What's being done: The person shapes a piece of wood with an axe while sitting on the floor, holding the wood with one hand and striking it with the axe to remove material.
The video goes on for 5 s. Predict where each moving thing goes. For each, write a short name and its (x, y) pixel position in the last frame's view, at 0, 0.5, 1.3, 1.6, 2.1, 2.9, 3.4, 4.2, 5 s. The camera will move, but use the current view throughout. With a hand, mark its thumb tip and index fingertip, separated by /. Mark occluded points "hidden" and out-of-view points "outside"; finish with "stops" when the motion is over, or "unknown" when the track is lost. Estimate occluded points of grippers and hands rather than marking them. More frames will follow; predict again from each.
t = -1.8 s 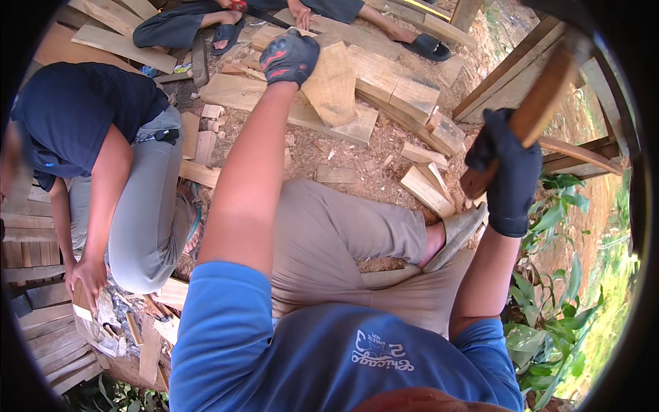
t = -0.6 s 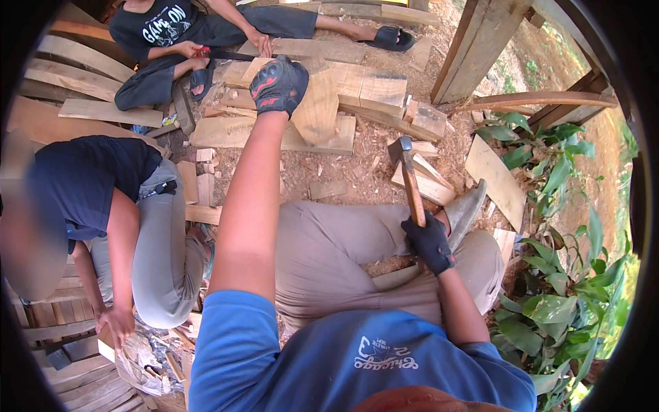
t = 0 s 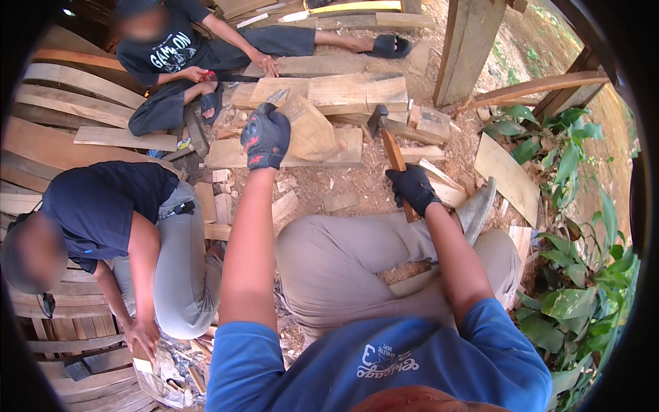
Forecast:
axe with wooden handle: (394, 157) (385, 160) (404, 171) (406, 173) (402, 184) (371, 176) (365, 178) (397, 113) (356, 171)
thick hewn wood block: (304, 129) (303, 126) (290, 135) (287, 144) (293, 140) (310, 138) (306, 139) (298, 143) (295, 140)
left hand: (274, 111)/(273, 107) (272, 111)/(271, 107) (251, 120)/(251, 120) (244, 111)/(245, 130) (237, 103)/(239, 123) (272, 104)/(268, 117) (271, 111)/(268, 123) (263, 118)/(260, 126) (265, 117)/(263, 123)
right hand: (387, 174)/(394, 184) (377, 176)/(384, 186) (390, 180)/(391, 188) (393, 183)/(395, 191) (389, 194)/(393, 203) (368, 190)/(374, 195) (361, 191)/(367, 199) (374, 143)/(380, 153) (357, 191)/(364, 197)

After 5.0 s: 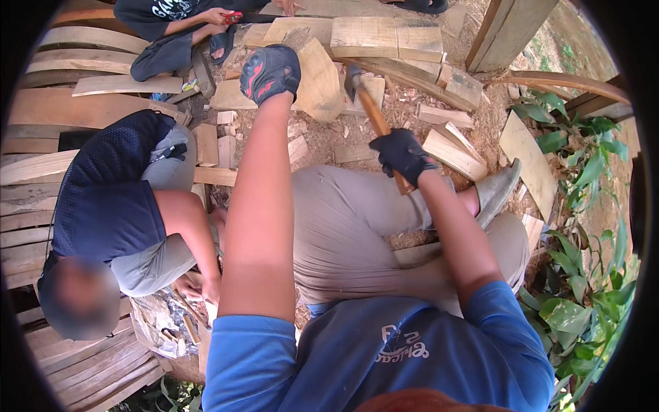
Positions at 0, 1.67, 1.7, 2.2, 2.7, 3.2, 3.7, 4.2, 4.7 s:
axe with wooden handle: (377, 122) (465, 168) (468, 175) (447, 180) (456, 164) (458, 171) (471, 176) (460, 175) (469, 166)
thick hewn wood block: (312, 80) (310, 101) (313, 110) (304, 135) (415, 178) (411, 200) (354, 75) (363, 75) (367, 76)
left hand: (279, 53)/(277, 59) (324, 113)/(284, 68) (319, 129)/(286, 79) (291, 194)/(291, 164) (385, 241)/(405, 238) (415, 146)/(437, 159) (365, 52)/(309, 59) (379, 78)/(327, 60) (376, 104)/(351, 75)
right hand: (375, 143)/(382, 151) (454, 193)/(457, 205) (457, 200)/(459, 212) (434, 195)/(431, 208) (441, 177)/(432, 180) (429, 190)/(429, 189) (443, 197)/(444, 198) (431, 198)/(435, 198) (453, 185)/(457, 191)

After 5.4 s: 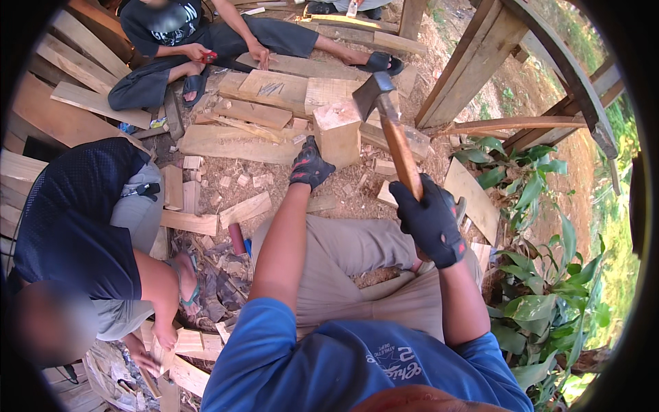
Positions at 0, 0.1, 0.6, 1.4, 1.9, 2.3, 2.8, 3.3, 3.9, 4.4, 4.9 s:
axe with wooden handle: (403, 160) (430, 141) (389, 189) (385, 168) (528, 121) (401, 179) (427, 144) (479, 97) (508, 105) (401, 186) (404, 141)
right hand: (395, 187)/(404, 192) (415, 178)/(419, 183) (382, 196)/(388, 205) (385, 186)/(391, 196) (474, 145)/(466, 156) (390, 194)/(393, 204) (406, 148)/(412, 153) (430, 102)/(428, 110) (467, 98)/(457, 104) (389, 174)/(391, 188) (399, 135)/(404, 146)

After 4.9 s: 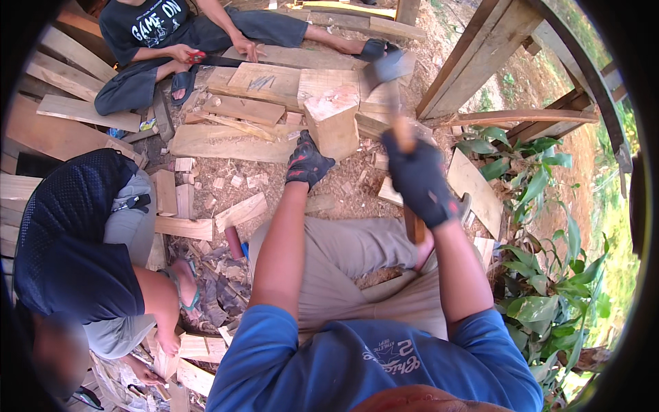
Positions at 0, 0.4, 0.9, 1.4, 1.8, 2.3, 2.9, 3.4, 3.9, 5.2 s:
axe with wooden handle: (405, 141) (407, 149) (401, 154) (437, 150) (378, 161) (411, 129) (416, 130) (443, 112) (414, 123) (441, 159)
thick hewn wood block: (333, 124) (339, 124) (340, 127) (340, 78) (323, 127) stops
left hand: (337, 160)/(316, 134) (335, 160)/(314, 135) (317, 121)/(309, 98) (294, 43)/(302, 50) (292, 102)/(300, 103) (286, 104)/(297, 100) (288, 111)/(292, 104) stops
right hand: (400, 135)/(405, 145) (389, 146)/(395, 164) (384, 152)/(390, 161) (399, 155)/(404, 153) (360, 156)/(368, 168) (383, 138)/(387, 148) (382, 131)/(388, 144) (394, 116)/(393, 130) (381, 130)/(384, 144) (384, 147)/(382, 156)

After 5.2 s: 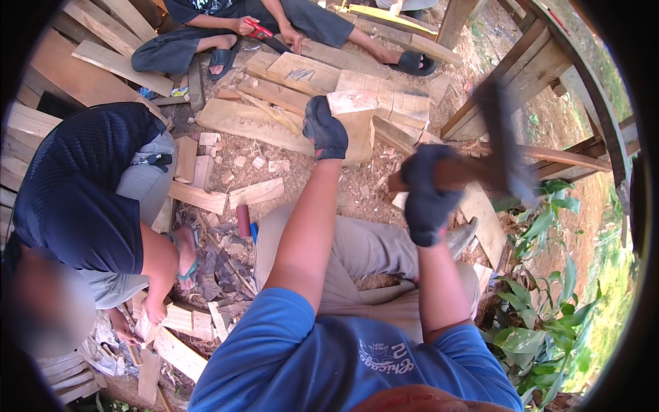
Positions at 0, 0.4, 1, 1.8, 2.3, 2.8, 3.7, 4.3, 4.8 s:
axe with wooden handle: (458, 173) (499, 167) (492, 182) (399, 154) (410, 152) (515, 190) (391, 151) (506, 173) (478, 167)
right hand: (409, 152)/(406, 160) (444, 143)/(441, 152) (435, 142)/(434, 156) (377, 159)/(383, 170) (389, 156)/(395, 170) (456, 144)/(453, 143) (369, 163)/(374, 176) (455, 140)/(455, 139) (435, 151)/(434, 166)

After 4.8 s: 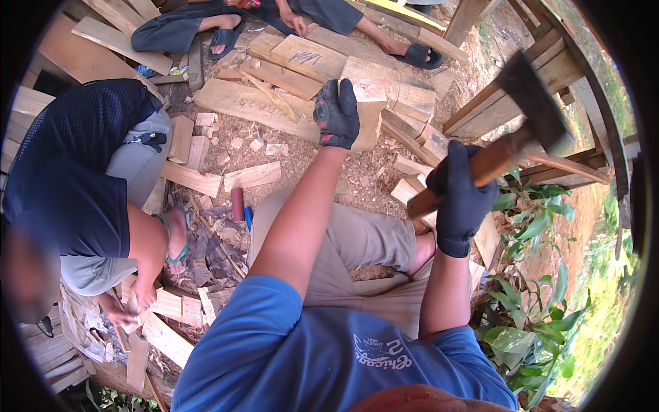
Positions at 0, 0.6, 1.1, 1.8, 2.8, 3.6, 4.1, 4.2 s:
axe with wooden handle: (488, 165) (521, 186) (543, 172) (542, 173) (422, 148) (532, 172) (536, 175) (550, 203)
right hand: (446, 145)/(444, 160) (467, 139)/(464, 149) (489, 138)/(488, 145) (477, 124)/(476, 130) (400, 155)/(401, 171) (466, 138)/(468, 148) (487, 148)/(487, 156) (513, 151)/(512, 155)

